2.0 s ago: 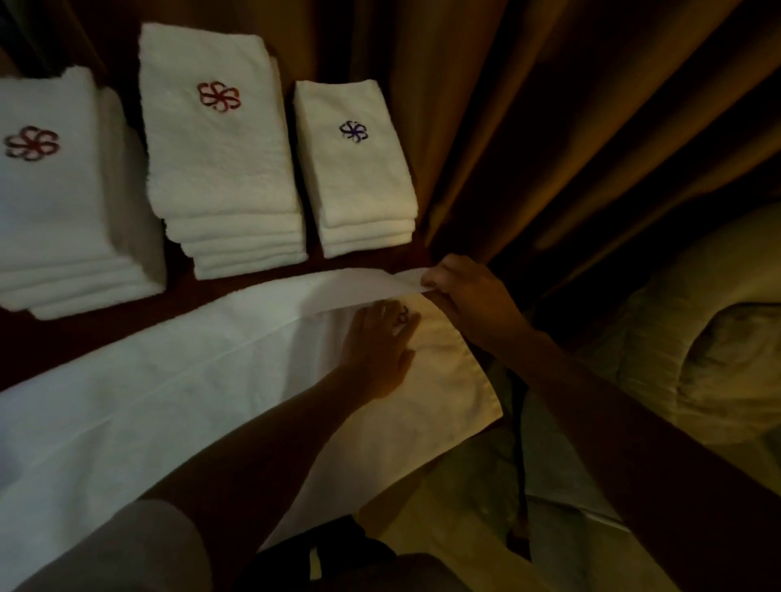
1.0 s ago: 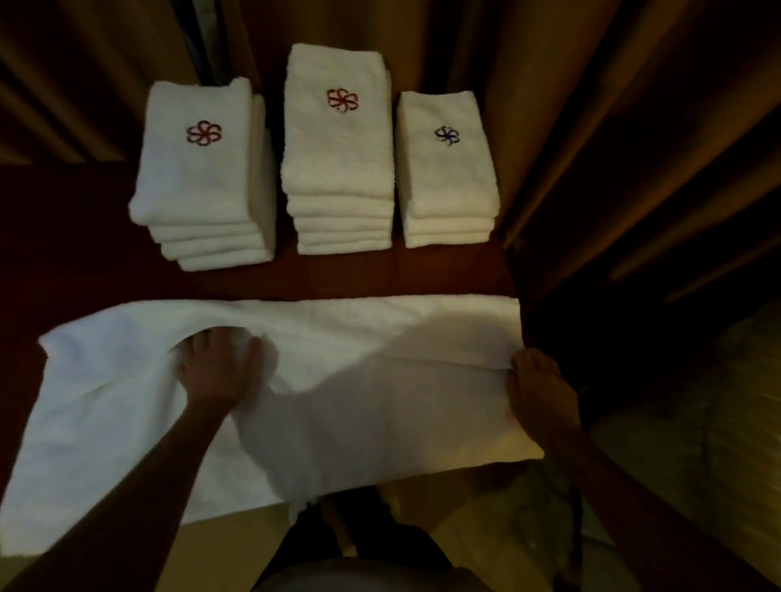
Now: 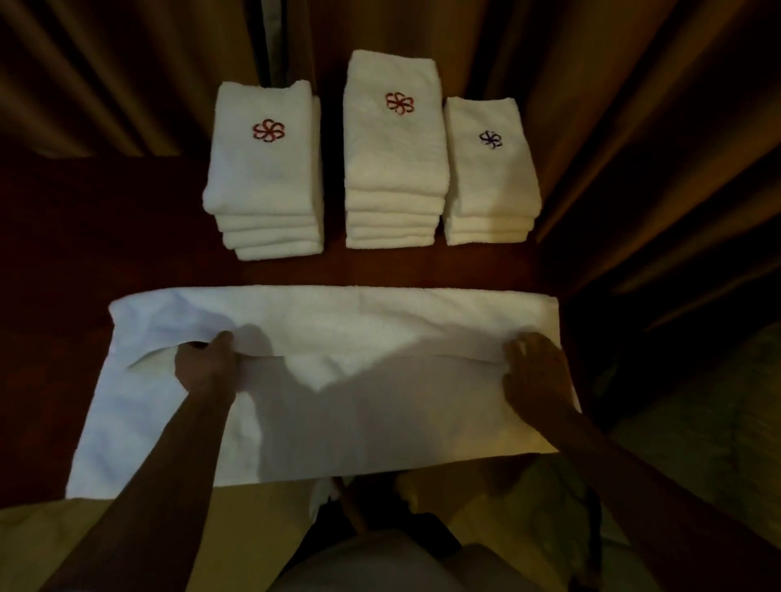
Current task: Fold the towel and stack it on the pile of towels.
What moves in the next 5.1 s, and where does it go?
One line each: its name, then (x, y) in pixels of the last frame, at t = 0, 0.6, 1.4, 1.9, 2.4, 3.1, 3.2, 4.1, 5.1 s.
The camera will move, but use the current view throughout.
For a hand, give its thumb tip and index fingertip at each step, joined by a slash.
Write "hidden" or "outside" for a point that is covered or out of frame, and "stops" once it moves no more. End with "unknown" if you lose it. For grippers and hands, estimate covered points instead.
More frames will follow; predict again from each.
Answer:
white hand towel: (336, 381) (355, 377) (326, 366) (331, 372) (336, 376) (341, 372) (331, 368) stops
left hand: (226, 332)/(218, 338) (127, 335)/(125, 344) (125, 343)/(118, 355) (108, 360)/(96, 350) (101, 327)/(80, 317) (339, 365)/(321, 322) (331, 358)/(306, 319) (404, 369)/(394, 334) (368, 355)/(358, 342)
right hand: (514, 387)/(514, 359) (408, 346)/(405, 333) (410, 335)/(409, 310) (432, 358)/(431, 344) (467, 364)/(480, 343) (521, 358)/(531, 337) (533, 358)/(538, 337) (539, 373)/(541, 358) (392, 370)/(398, 336)

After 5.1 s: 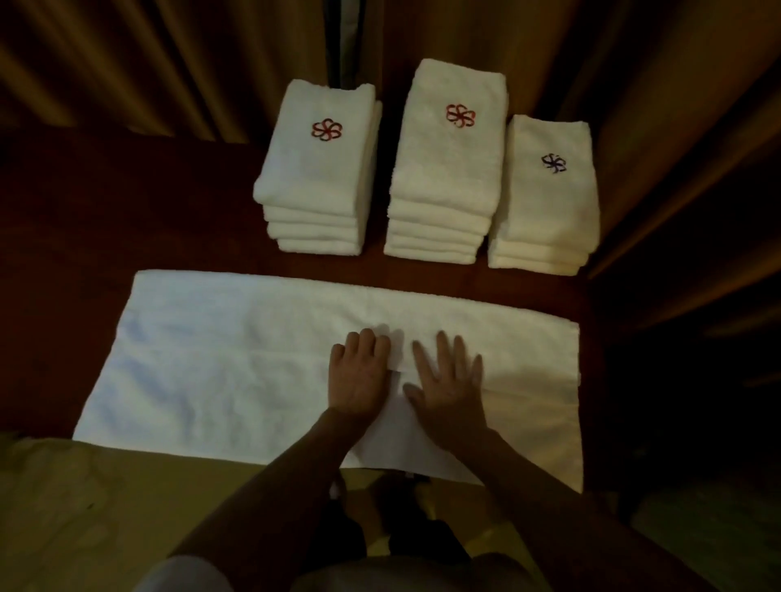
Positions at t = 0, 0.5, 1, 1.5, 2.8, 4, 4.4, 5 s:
white hand towel: (348, 376) (342, 366) (348, 352) (348, 355) (335, 364) (326, 359) (326, 362) (340, 361)
left hand: (386, 366)/(379, 351) (287, 361)/(266, 317) (218, 363)/(217, 321) (201, 347)/(183, 324) (178, 350)/(171, 337) (139, 279)/(126, 273) (298, 339)/(283, 299) (411, 376)/(412, 337)
right hand: (408, 386)/(421, 352) (385, 365)/(407, 330) (411, 355)/(421, 346) (417, 377)/(422, 346) (416, 356)/(420, 349) (339, 349)/(342, 346) (348, 367)/(352, 342) (547, 339)/(576, 337)

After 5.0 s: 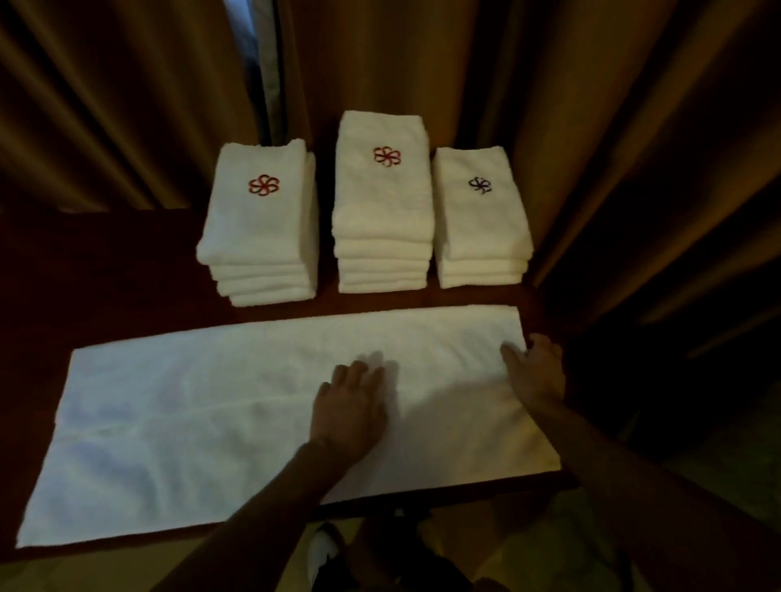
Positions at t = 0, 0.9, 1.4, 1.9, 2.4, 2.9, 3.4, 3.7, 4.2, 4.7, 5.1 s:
white hand towel: (311, 409) (330, 408) (328, 414) (324, 397) (309, 390) (310, 388) (301, 384) (299, 379) (294, 372) (295, 373) (321, 367)
left hand: (384, 410)/(380, 370) (418, 420)/(410, 373) (451, 467)/(440, 439) (421, 409)/(417, 397) (404, 347)/(398, 346) (343, 402)/(339, 383) (247, 447)/(249, 434) (108, 465)/(125, 441) (111, 381)/(115, 363) (348, 363)/(337, 343) (396, 351)/(381, 346)
right hand: (507, 347)/(533, 340) (481, 346)/(480, 317) (515, 460)/(503, 430) (507, 396)/(494, 384) (475, 366)/(474, 339) (410, 387)/(413, 351) (292, 414)/(295, 394) (292, 389)/(304, 388) (300, 362)/(313, 357) (418, 341)/(405, 330) (483, 321)/(489, 315)

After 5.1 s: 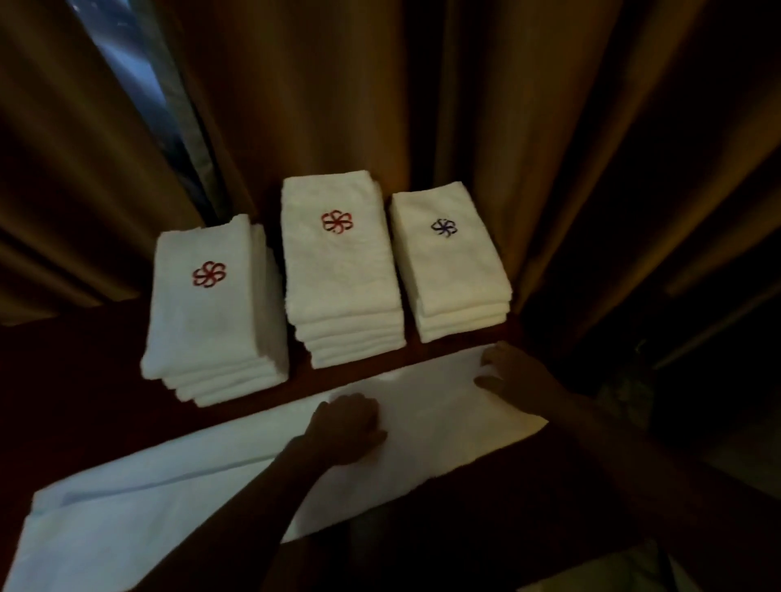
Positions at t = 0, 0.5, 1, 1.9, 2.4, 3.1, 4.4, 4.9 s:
white hand towel: (305, 464) (334, 448) (325, 453) (307, 455) (310, 458) (305, 457) (313, 461) (288, 465)
left hand: (385, 429)/(368, 422) (379, 391)/(366, 402) (381, 400)/(370, 410) (407, 384)/(397, 388) (406, 386)/(396, 391) (405, 386)/(395, 391) (323, 432)/(300, 441) (253, 446)/(234, 448)
right hand: (473, 374)/(479, 365) (489, 348)/(494, 349) (499, 377)/(513, 375) (524, 407)/(529, 397) (540, 375)/(542, 386) (524, 369)/(528, 369) (365, 425)/(373, 408) (305, 430)/(320, 422)

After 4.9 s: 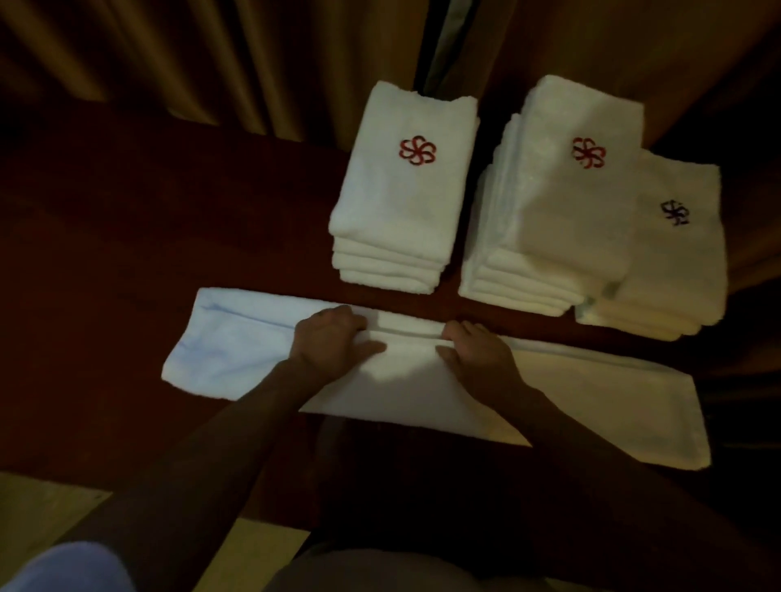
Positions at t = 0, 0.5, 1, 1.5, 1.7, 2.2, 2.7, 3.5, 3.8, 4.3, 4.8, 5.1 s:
white hand towel: (409, 372) (409, 366) (441, 377) (438, 374) (431, 372) (419, 369) (413, 365) (440, 380) (453, 386) (460, 391) (456, 391) (448, 388)
left hand: (386, 341)/(358, 332) (339, 318)/(320, 320) (327, 327)/(303, 309) (254, 301)/(240, 288) (242, 294)/(230, 286) (235, 279)/(220, 263) (240, 278)/(218, 284) (428, 377)/(421, 343) (428, 380)/(416, 346) (538, 376)/(534, 359) (547, 361)/(535, 347) (541, 356)/(523, 348)
right hand: (439, 350)/(449, 348) (444, 334)/(458, 340) (367, 336)/(373, 317) (343, 309)/(349, 311) (342, 304)/(349, 309) (384, 314)/(395, 330) (401, 325)/(419, 335) (554, 365)/(557, 363) (608, 370)/(614, 374) (633, 382)/(629, 383) (653, 381)/(655, 392) (651, 381)/(660, 392)

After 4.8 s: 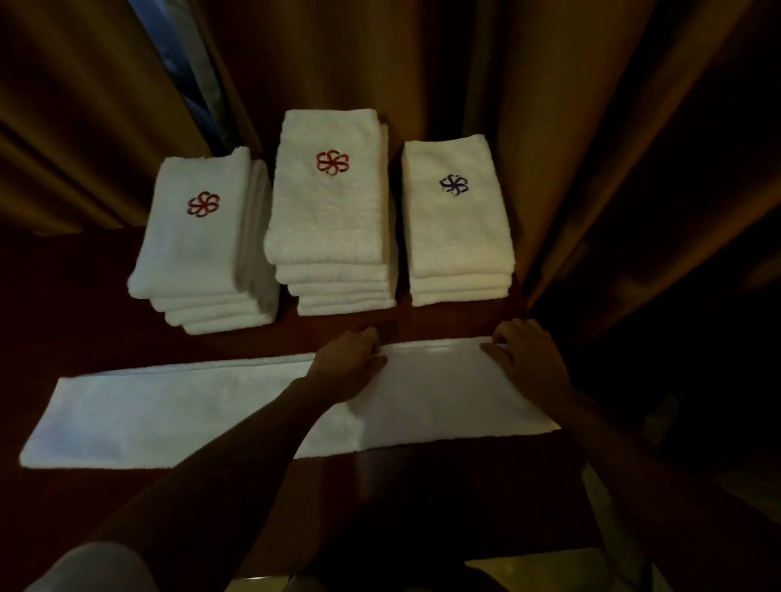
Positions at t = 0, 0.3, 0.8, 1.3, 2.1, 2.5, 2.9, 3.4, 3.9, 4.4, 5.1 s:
white hand towel: (299, 406) (295, 407) (297, 409) (295, 405) (303, 404) (300, 408) (277, 409) (277, 405) (252, 411) (249, 410) (246, 409)
left hand: (386, 352)/(377, 343) (382, 349)/(371, 347) (375, 347)/(359, 348) (349, 353)/(330, 360) (308, 363)/(295, 366) (254, 371)/(236, 380) (185, 376)/(174, 383) (100, 374)/(74, 387) (436, 414)/(429, 381) (456, 409)/(444, 371) (453, 410)/(441, 370)
right hand: (484, 341)/(498, 351) (493, 342)/(502, 349) (493, 337)/(503, 343) (494, 331)/(509, 339) (441, 350)/(449, 346) (347, 387)/(362, 374) (321, 380)/(345, 376) (320, 374)/(346, 372) (454, 353)/(459, 339) (508, 350)/(532, 335) (494, 363)/(524, 351)

